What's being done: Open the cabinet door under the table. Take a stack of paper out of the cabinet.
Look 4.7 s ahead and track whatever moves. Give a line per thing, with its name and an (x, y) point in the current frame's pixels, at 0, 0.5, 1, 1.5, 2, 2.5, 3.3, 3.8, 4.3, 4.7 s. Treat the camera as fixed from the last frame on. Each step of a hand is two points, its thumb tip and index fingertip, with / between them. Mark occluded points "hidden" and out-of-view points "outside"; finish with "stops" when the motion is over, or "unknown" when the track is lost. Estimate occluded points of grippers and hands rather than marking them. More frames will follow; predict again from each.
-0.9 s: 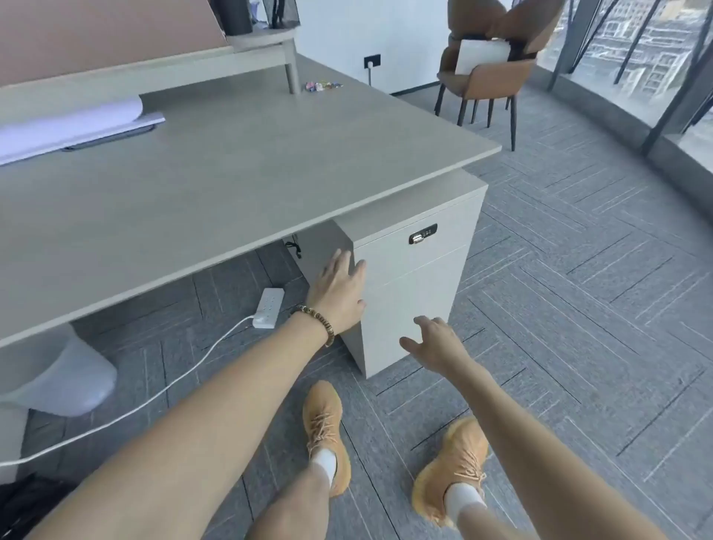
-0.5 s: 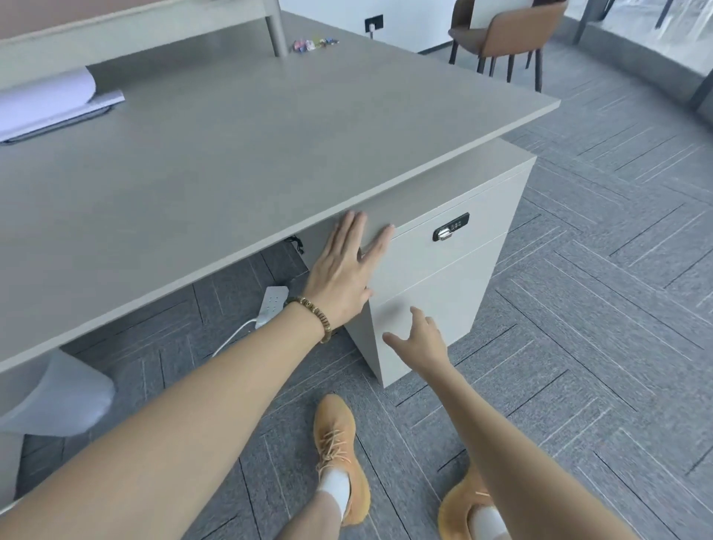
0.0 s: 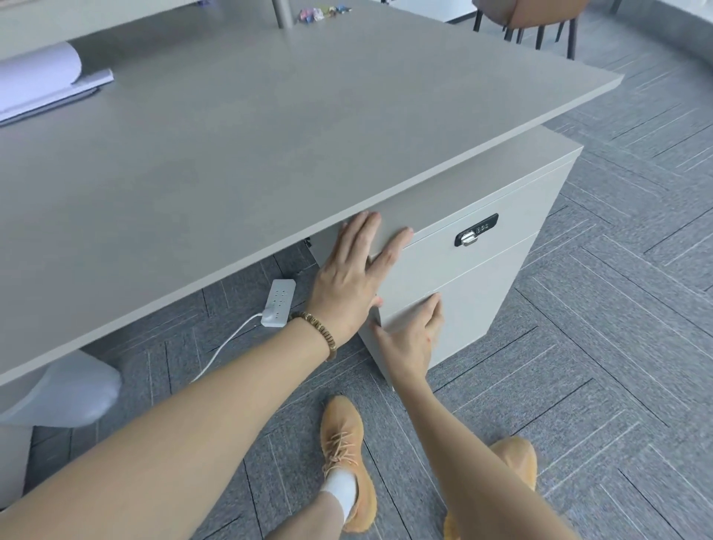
gray cabinet door: (459, 308) (476, 317) (540, 354) (571, 337) (576, 332) (597, 333) stops
stack of white paper: hidden hidden (415, 315) (415, 315) (415, 315) (415, 315) (415, 315) (414, 313) (423, 342) (435, 341)
left hand: (375, 308)/(395, 231) (370, 301)/(396, 232) (384, 313)/(400, 225) (410, 312)/(397, 236) (420, 309)/(401, 247) (448, 362)/(434, 335) (420, 348)/(397, 346) (420, 358)/(398, 363) (425, 372)/(413, 387) (432, 360)/(423, 367)
right hand: (372, 302)/(437, 296) (408, 358)/(464, 322) (596, 447)/(607, 384) (634, 374)/(712, 360) (649, 353)/(709, 341) (514, 335)/(527, 323) (448, 325)/(457, 315) (455, 329)/(460, 330) (461, 353)/(465, 358) (472, 351)/(472, 355)

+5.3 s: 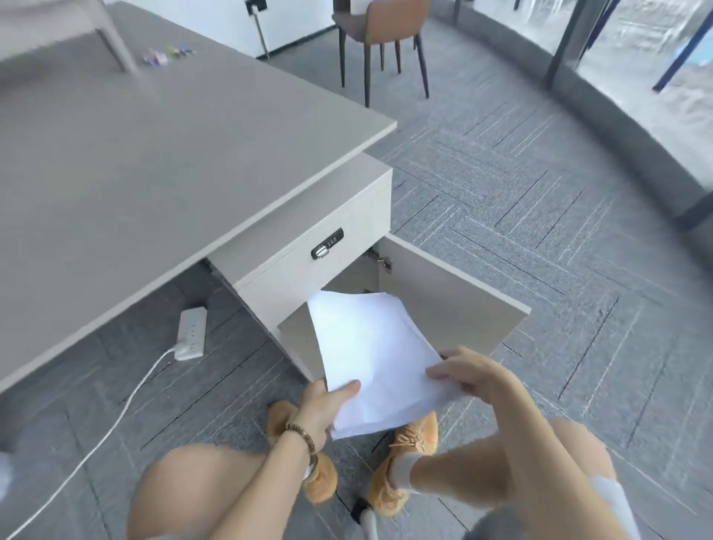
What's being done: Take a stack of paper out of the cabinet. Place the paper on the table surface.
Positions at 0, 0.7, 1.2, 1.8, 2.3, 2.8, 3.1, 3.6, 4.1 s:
stack of white paper: (377, 362) (291, 339) (8, 117) (10, 89) (15, 95) (106, 125) (153, 113) (186, 94) (192, 91)
left hand: (360, 387)/(355, 384) (143, 378)/(225, 368) outside (10, 177)/(6, 169) (16, 177)/(10, 168) (75, 141)/(88, 151) (127, 121)/(131, 138) (151, 101)/(135, 117) (159, 99)/(142, 121)
right hand: (432, 376)/(426, 376) (380, 276)/(407, 290) (79, 96)/(111, 102) (72, 68)/(61, 56) (104, 112)/(86, 87) (149, 91)/(175, 106) (194, 84)/(211, 97) (218, 69)/(238, 80) (224, 66)/(253, 76)

